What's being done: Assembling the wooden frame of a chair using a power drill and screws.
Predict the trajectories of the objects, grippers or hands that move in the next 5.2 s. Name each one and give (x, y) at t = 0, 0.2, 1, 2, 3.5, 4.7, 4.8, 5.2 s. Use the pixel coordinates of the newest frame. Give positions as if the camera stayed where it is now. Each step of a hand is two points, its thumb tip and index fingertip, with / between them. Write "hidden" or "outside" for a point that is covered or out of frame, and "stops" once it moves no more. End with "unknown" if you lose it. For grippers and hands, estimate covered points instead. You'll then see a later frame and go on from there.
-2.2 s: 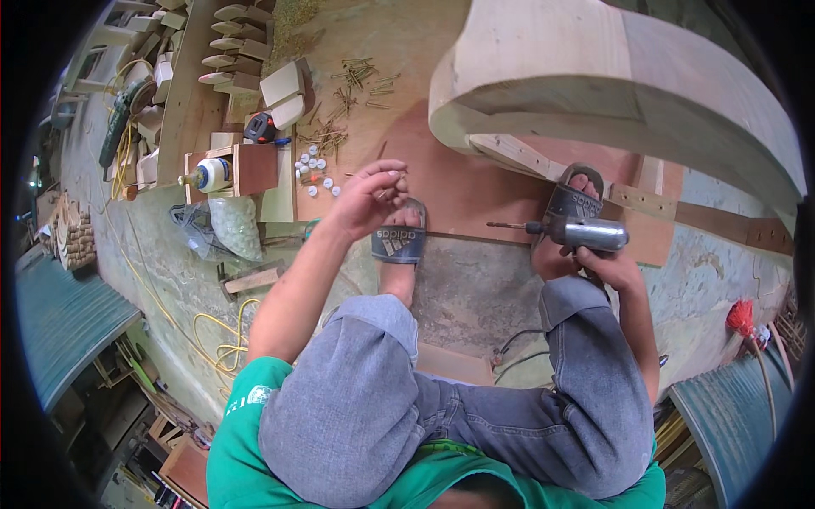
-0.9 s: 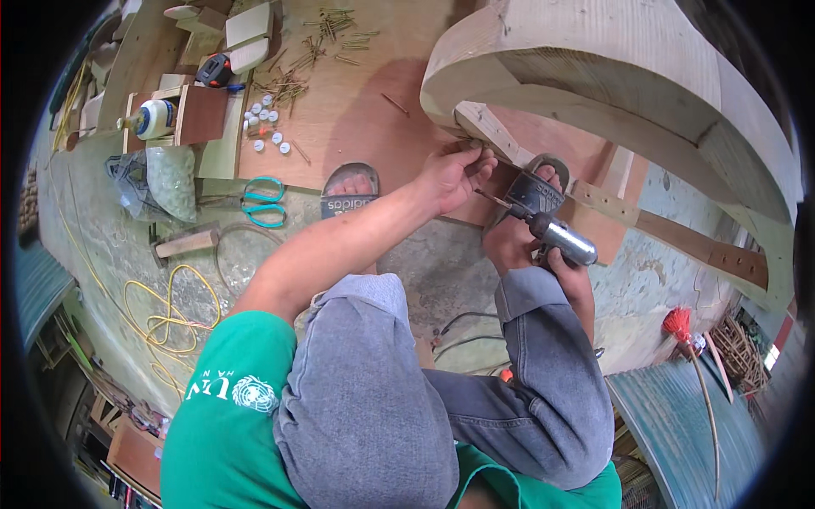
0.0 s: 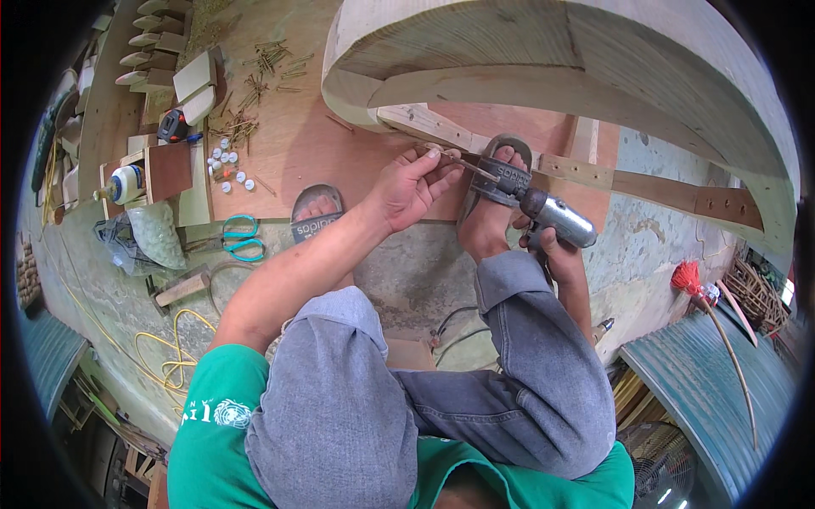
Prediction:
silver power drill: (555, 216) (561, 215) (563, 223) (569, 170) (546, 159) (535, 151) stops
wooden chair frame: (560, 45) (560, 45) (560, 45) (560, 45) (521, 17) (472, 2) stops
long brass screw: (436, 151) (440, 150) (446, 132) (466, 129) (460, 129) hidden hidden hidden
left hand: (433, 153)/(443, 149) (439, 151)/(445, 151) (451, 139)/(466, 142) (385, 155)/(396, 158) (285, 40)/(320, 23) (294, 31)/(323, 9) stops
right hand: (547, 233)/(534, 206) (557, 231)/(537, 208) (542, 236)/(537, 207) (555, 194)/(550, 168) (527, 184)/(525, 150) (512, 177)/(513, 146) stops

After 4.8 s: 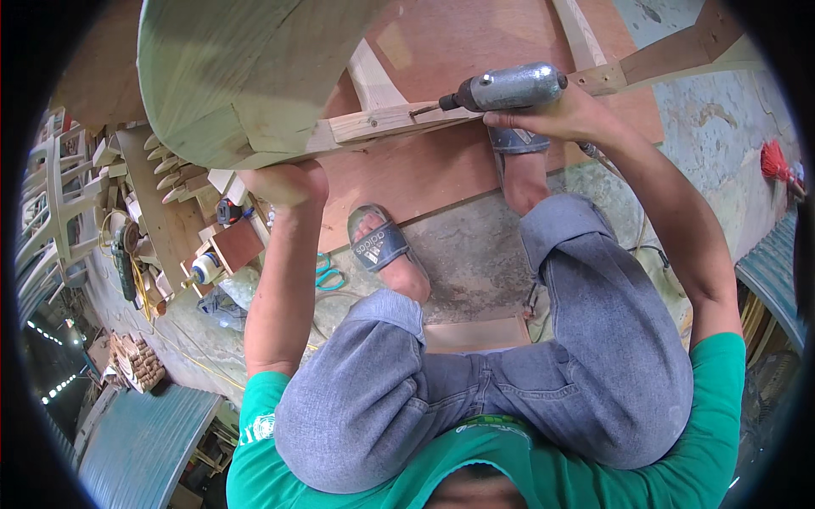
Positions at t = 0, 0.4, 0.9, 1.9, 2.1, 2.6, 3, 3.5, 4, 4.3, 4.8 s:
silver power drill: (508, 88) (507, 89) (505, 86) (513, 91) (550, 80) (618, 152) (603, 154) (616, 104) (693, 103) (711, 113) (622, 113)
wooden chair frame: (293, 38) (292, 37) (290, 34) (349, 17) (349, 17) (349, 17) (349, 17) outside outside (536, 4) outside
left hand: (233, 134)/(247, 99) (232, 135)/(248, 100) (231, 135)/(246, 101) (263, 166)/(268, 141) (218, 194)/(228, 169) (358, 157)/(349, 150) unknown
right hand: (492, 127)/(489, 94) (490, 127)/(487, 94) (490, 123)/(486, 90) (503, 122)/(498, 95) (536, 113)/(536, 102) (614, 165)/(587, 154) (586, 159)/(573, 164) (599, 111)/(607, 76) (672, 83)/(677, 77) (675, 82)/(700, 63) (587, 130)/(600, 97)

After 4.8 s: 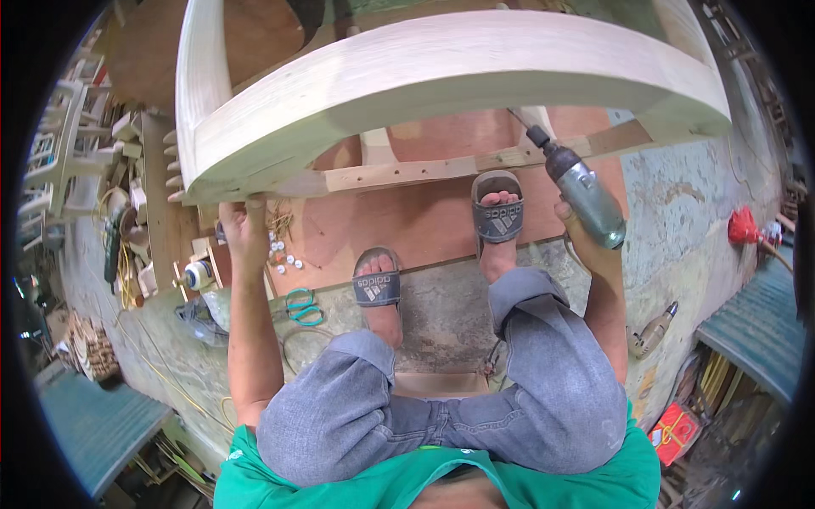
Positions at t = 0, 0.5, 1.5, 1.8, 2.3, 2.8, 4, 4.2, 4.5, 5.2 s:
silver power drill: (583, 196) (544, 228) (531, 238) (533, 239) (526, 242) (521, 244) (527, 232) (520, 237) (529, 224) (503, 150)
wooden chair frame: (458, 70) (459, 42) (455, 29) stops
long brass screw: hidden hidden (406, 188) (411, 185) (416, 195) (421, 195) (420, 178) (419, 175) (418, 170) (411, 167)
left hand: (252, 190)/(246, 173) (301, 172)/(292, 145) (408, 187)/(407, 184) (410, 187)/(408, 182) (419, 196)/(424, 192) (420, 198)/(421, 195) (423, 180)/(425, 178) (423, 178)/(425, 176) (425, 174)/(432, 173) (250, 193)/(272, 165)
right hand: (553, 209)/(568, 183) (521, 242)/(530, 224) (505, 260)/(516, 230) (512, 260)/(520, 231) (503, 264)/(516, 236) (497, 268)/(508, 238) (508, 250)/(511, 232) (507, 255)/(510, 233) (507, 247)/(509, 228) (489, 175)/(490, 157)

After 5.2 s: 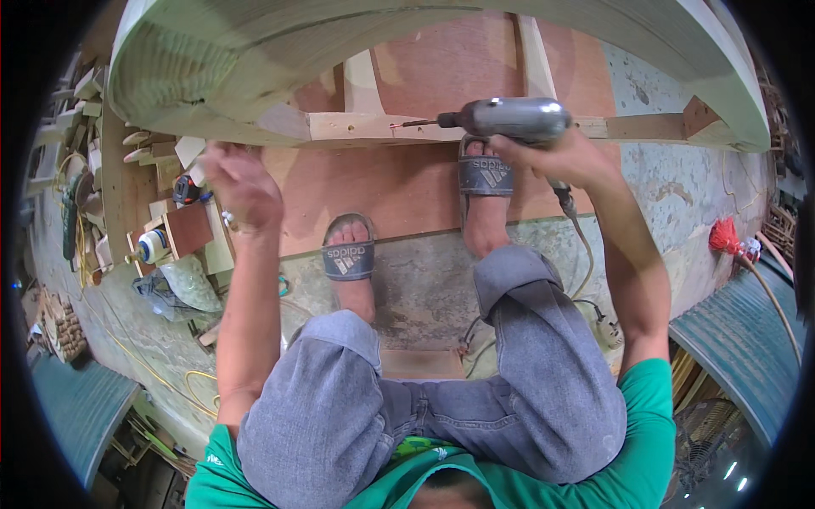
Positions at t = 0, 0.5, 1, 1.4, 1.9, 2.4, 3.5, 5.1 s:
silver power drill: (512, 120) (504, 119) (525, 126) (536, 132) (540, 141) (562, 166) hidden (503, 137)
wooden chair frame: (427, 13) (421, 9) (231, 25) (231, 25) (231, 25) (231, 25) (231, 25) (430, 20)
left hand: (197, 154)/(226, 118) (176, 142)/(211, 96) (209, 121)/(227, 93) (241, 108)/(246, 89) (261, 105)/(272, 89) (245, 102)/(271, 87) (115, 95)/(232, 19) (127, 147)/(181, 72)
right hand: (495, 146)/(492, 124) (479, 149)/(479, 128) (505, 150)/(508, 141) (515, 152)/(518, 165) (558, 149)/(565, 156) (558, 183)/(566, 183) (508, 173)/(517, 152) (471, 156)/(471, 127)

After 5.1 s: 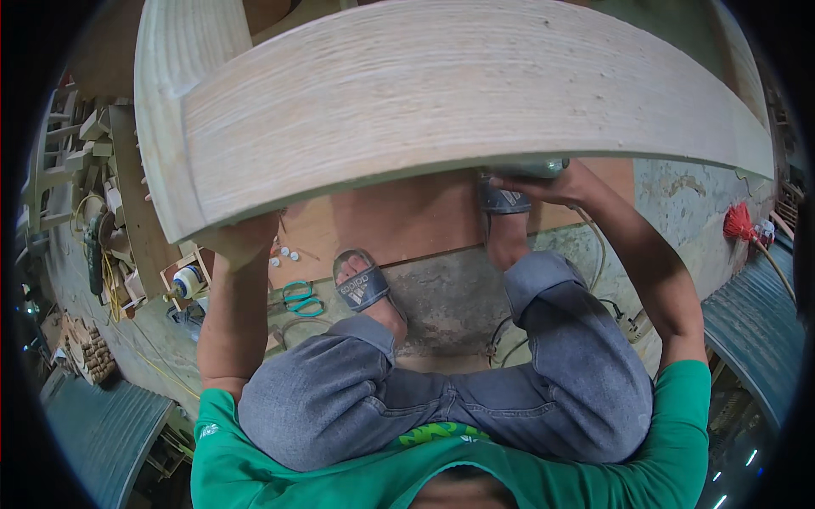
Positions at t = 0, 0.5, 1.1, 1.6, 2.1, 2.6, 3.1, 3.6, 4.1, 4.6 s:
silver power drill: (525, 168) (522, 169) (520, 167) (508, 156) (510, 150) (520, 154) (527, 152) (575, 215) (581, 216) (552, 219)
wooden chair frame: (458, 95) (451, 96) (458, 93) (486, 86) (441, 74) stops
long brass screw: hidden hidden hidden hidden hidden hidden (385, 224) (437, 188) (450, 181) (451, 163)
left hand: (169, 208)/(211, 132) (181, 198)/(205, 133) (173, 193)/(197, 133) (167, 187)/(204, 124) (233, 137)/(237, 128) (295, 168)/(295, 157) (387, 223)/(391, 217) (428, 187)/(431, 182) (437, 183)/(442, 181) (454, 167)/(466, 169)
right hand: (496, 189)/(495, 157) (494, 189)/(491, 157) (490, 190)/(489, 159) (488, 185)/(484, 157) (497, 181)/(494, 151) (507, 181)/(504, 162) (514, 184)/(506, 152) (559, 239)/(546, 210) (565, 238)/(556, 215) (534, 239)/(537, 216)

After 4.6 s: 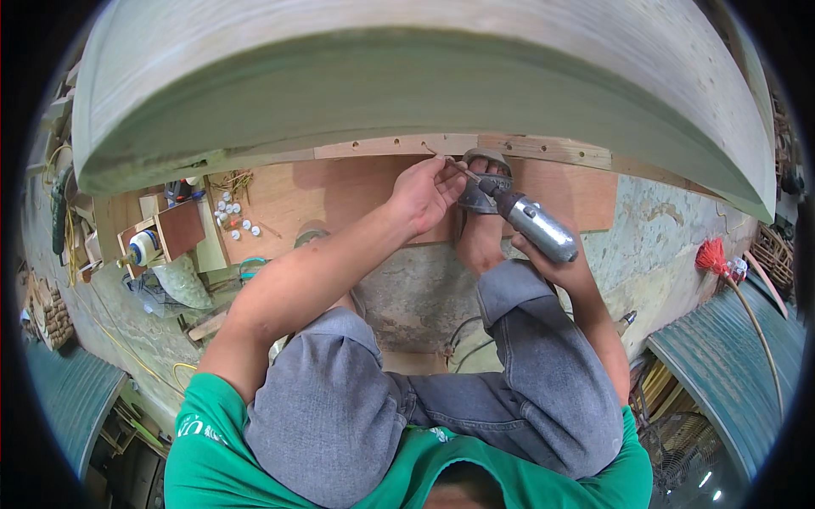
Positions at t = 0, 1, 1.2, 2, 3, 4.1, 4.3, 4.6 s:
silver power drill: (536, 225) (532, 157) (532, 159) (517, 144) (521, 151) (513, 154) stops
wooden chair frame: (427, 64) (448, 49) (432, 48) (402, 137) stops
left hand: (438, 157)/(451, 161) (206, 119)/(219, 91) (200, 121)/(213, 81) (193, 97)/(219, 57) (193, 100)/(210, 58) (192, 97)/(210, 55) stops
right hand: (515, 243)/(520, 220) (507, 184)/(509, 154) (502, 182)/(502, 156) (497, 170)/(497, 143) (493, 178)/(495, 149) (488, 180)/(490, 147) stops

